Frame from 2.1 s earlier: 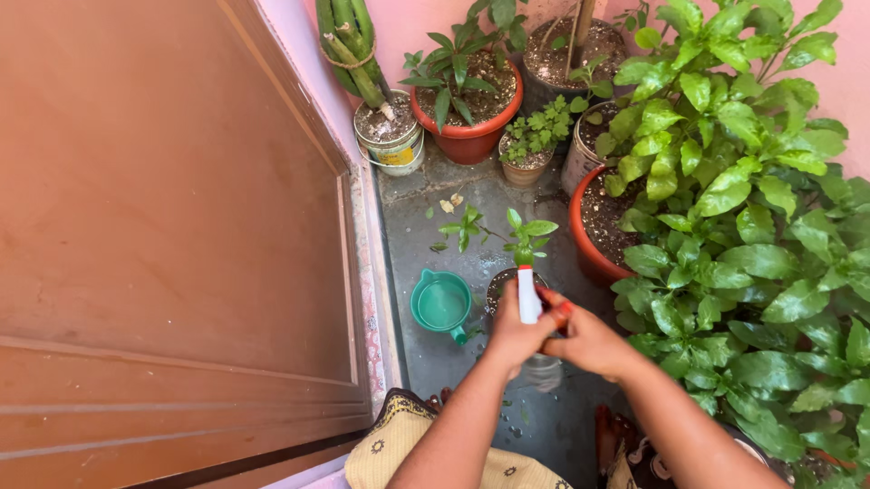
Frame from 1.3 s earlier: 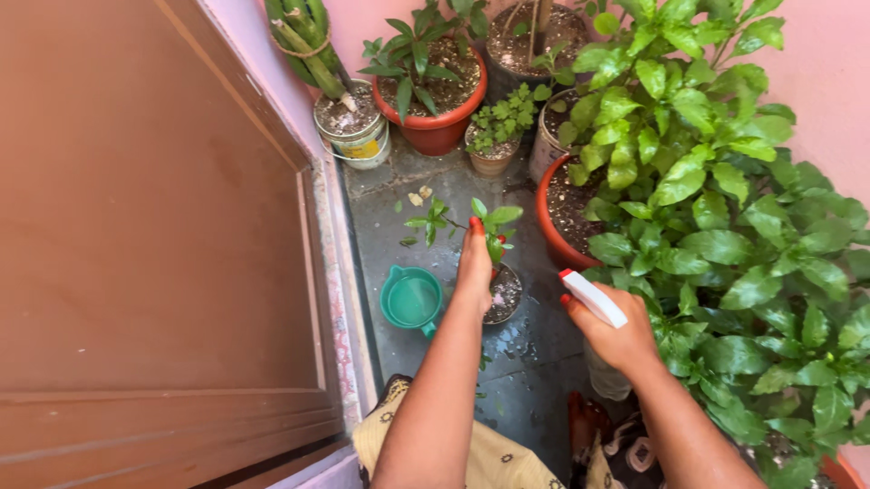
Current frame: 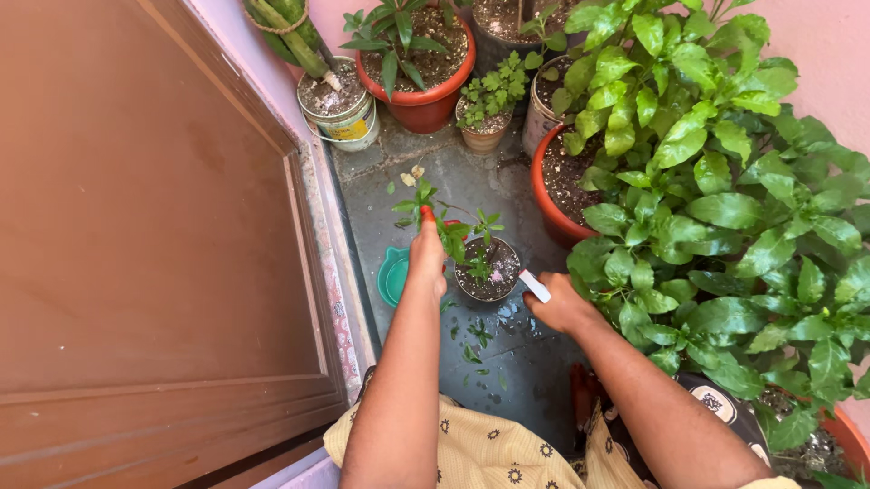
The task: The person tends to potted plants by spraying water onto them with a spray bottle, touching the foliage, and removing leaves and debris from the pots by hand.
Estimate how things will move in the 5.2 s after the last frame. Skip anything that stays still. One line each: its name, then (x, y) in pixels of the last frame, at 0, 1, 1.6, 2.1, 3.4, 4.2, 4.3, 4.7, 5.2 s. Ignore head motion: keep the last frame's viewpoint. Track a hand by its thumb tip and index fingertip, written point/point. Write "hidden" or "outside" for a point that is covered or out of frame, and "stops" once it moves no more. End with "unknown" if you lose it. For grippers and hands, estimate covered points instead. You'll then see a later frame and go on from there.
clear spray bottle with white and red trigger head: (537, 289) (773, 335) outside outside outside outside outside outside outside
left hand: (424, 211)/(452, 225) (587, 252)/(560, 219) outside outside outside outside outside (696, 468)/(720, 441) (634, 339)/(663, 319)
right hand: (526, 297)/(537, 293) (758, 303)/(756, 293) outside outside outside outside outside outside outside

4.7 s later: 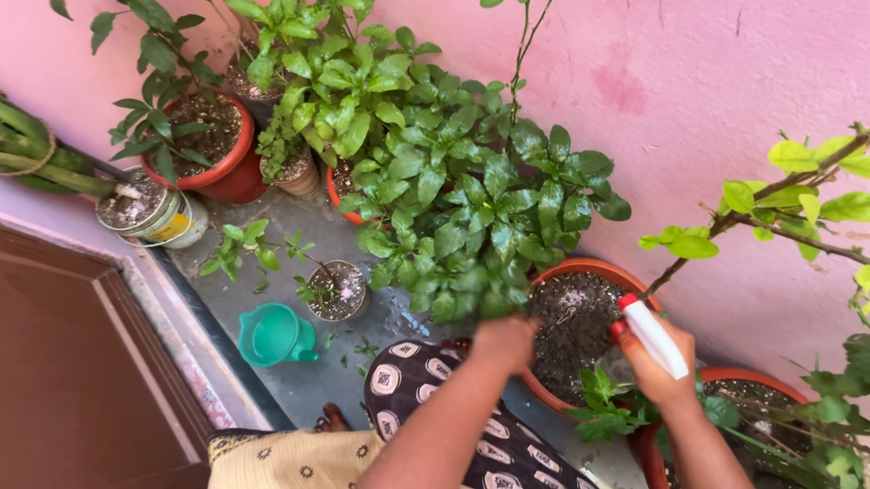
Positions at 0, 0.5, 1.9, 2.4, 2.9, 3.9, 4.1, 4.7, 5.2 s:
clear spray bottle with white and red trigger head: (648, 346) (619, 346) (605, 335) (616, 341) (601, 325) (589, 329) (589, 318) (623, 337) (642, 340)
left hand: (521, 350)/(535, 320) (449, 277)/(466, 251) (474, 292)/(495, 262) (507, 251)/(518, 218) (440, 263)/(438, 235) (439, 272)/(436, 244) (439, 271)/(437, 241) (445, 267)/(442, 238) (565, 271)/(565, 262)
right hand: (618, 338)/(616, 328) (593, 340)/(599, 336) (578, 330)/(588, 331) (588, 335)/(596, 316) (577, 321)/(589, 319) (556, 325)/(577, 318) (559, 317)/(579, 306) (598, 333)/(607, 330) (609, 343)/(627, 322)

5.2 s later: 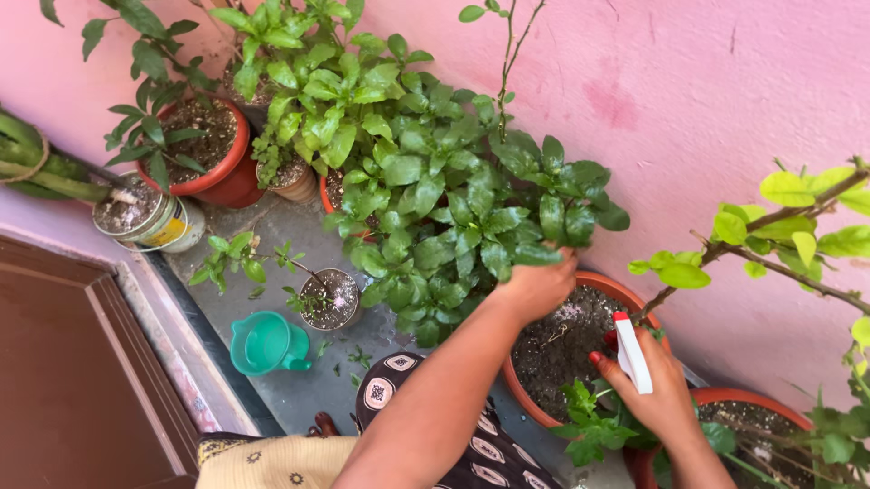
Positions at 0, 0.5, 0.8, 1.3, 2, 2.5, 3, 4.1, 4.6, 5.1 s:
clear spray bottle with white and red trigger head: (632, 359) (628, 359) (612, 367) (631, 361) (651, 347) (640, 347) (633, 346) (672, 351) (438, 289) (343, 290)
left hand: (557, 284)/(557, 275) (471, 252)/(480, 221) (458, 275)/(459, 233) (453, 278)/(453, 235) (457, 276)/(456, 234) (458, 276)/(459, 234) (459, 276)/(460, 233) (430, 350)/(429, 327) (210, 331)/(190, 318) (206, 343)/(194, 331)
right hand: (598, 361)/(617, 340) (596, 358)/(619, 353) (581, 372)/(598, 359) (596, 358)/(615, 352) (617, 340)/(637, 340) (609, 335)/(631, 335) (598, 331)/(616, 330) (636, 348)/(649, 316) (418, 304)/(421, 255) (311, 281)/(320, 263)

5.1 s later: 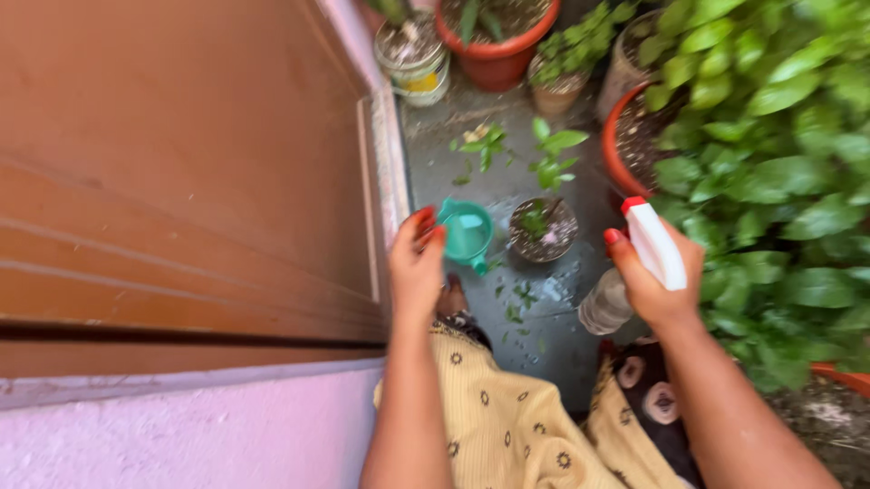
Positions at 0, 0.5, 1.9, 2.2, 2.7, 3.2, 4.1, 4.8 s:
clear spray bottle with white and red trigger head: (639, 269) (681, 247) (591, 230) (601, 239) (617, 237) (636, 247) (593, 210) (547, 189)
left hand: (440, 229)/(431, 210) (422, 328)/(417, 336) (638, 218)/(621, 222) (664, 229)/(643, 225) (673, 218)/(648, 223) (683, 235)/(658, 233) (634, 206)/(612, 214) (575, 181)/(560, 182)
right hand: (610, 240)/(623, 226) (664, 213)/(680, 218) (572, 297)/(594, 231) (562, 276)/(567, 259) (569, 263)/(575, 249) (557, 272)/(559, 264) (557, 295)/(598, 248) (657, 169)/(651, 164)

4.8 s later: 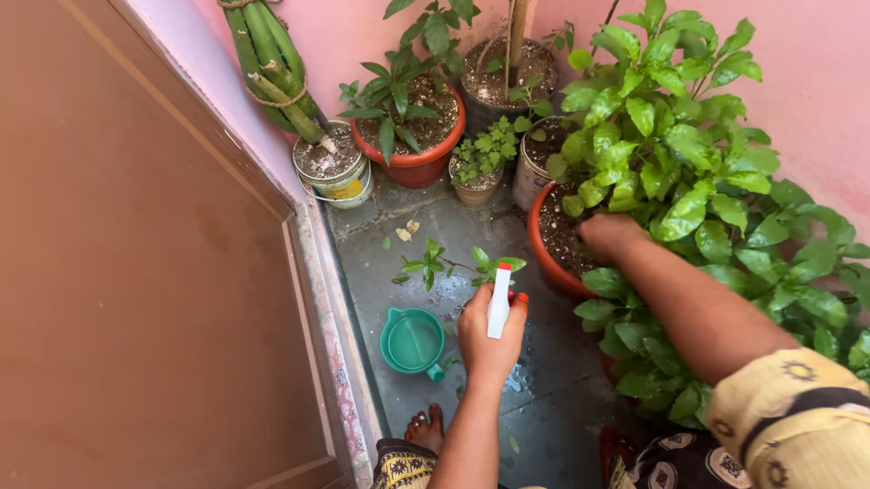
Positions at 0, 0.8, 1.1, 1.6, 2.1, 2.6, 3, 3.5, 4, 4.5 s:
clear spray bottle with white and red trigger head: (498, 307) (509, 303) (509, 304) (512, 305) (511, 306) (514, 304) (511, 301) (547, 346) (521, 335) (547, 342)
left hand: (522, 297)/(509, 298) (534, 295)/(520, 293) (534, 293)/(519, 291) (535, 295)/(521, 289) (536, 294)/(520, 287) (537, 293)/(521, 285) (536, 291)/(521, 287) (582, 334)/(555, 341) (562, 327)/(553, 320) (586, 338)/(576, 332)
right hand: (591, 246)/(584, 240) (631, 221)/(620, 207) (633, 218)/(621, 204) (603, 214)/(610, 213) (628, 236)/(613, 231) (626, 238)/(620, 229) (602, 258)/(591, 237) (612, 414)/(604, 381) (537, 354)/(525, 314) (527, 376)/(562, 310)

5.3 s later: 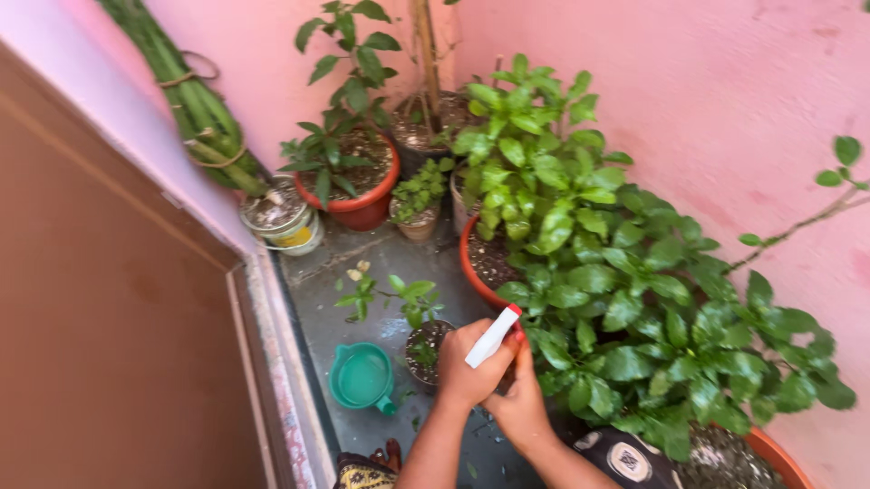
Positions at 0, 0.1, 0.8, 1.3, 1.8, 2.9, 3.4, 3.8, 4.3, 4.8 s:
clear spray bottle with white and red trigger head: (491, 344) (488, 341) (489, 297) (500, 288) (505, 286) (515, 287) (554, 292) (638, 309) (644, 326) (524, 279)
left hand: (518, 338)/(501, 347) (516, 336)/(504, 333) (495, 312)/(471, 292) (491, 313)/(472, 298) (490, 314)/(473, 301) (493, 310)/(477, 298) (526, 331)/(493, 294) (546, 332)/(550, 301) (539, 348)/(548, 317) (490, 330)/(499, 308)
right hand: (473, 390)/(516, 329) (476, 380)/(510, 324) (474, 293)/(488, 292) (485, 280)/(498, 282) (490, 278)/(504, 284) (503, 275)/(514, 275) (549, 259)/(551, 250) (666, 274)/(662, 272) (679, 280)/(659, 295) (501, 254)/(505, 262)

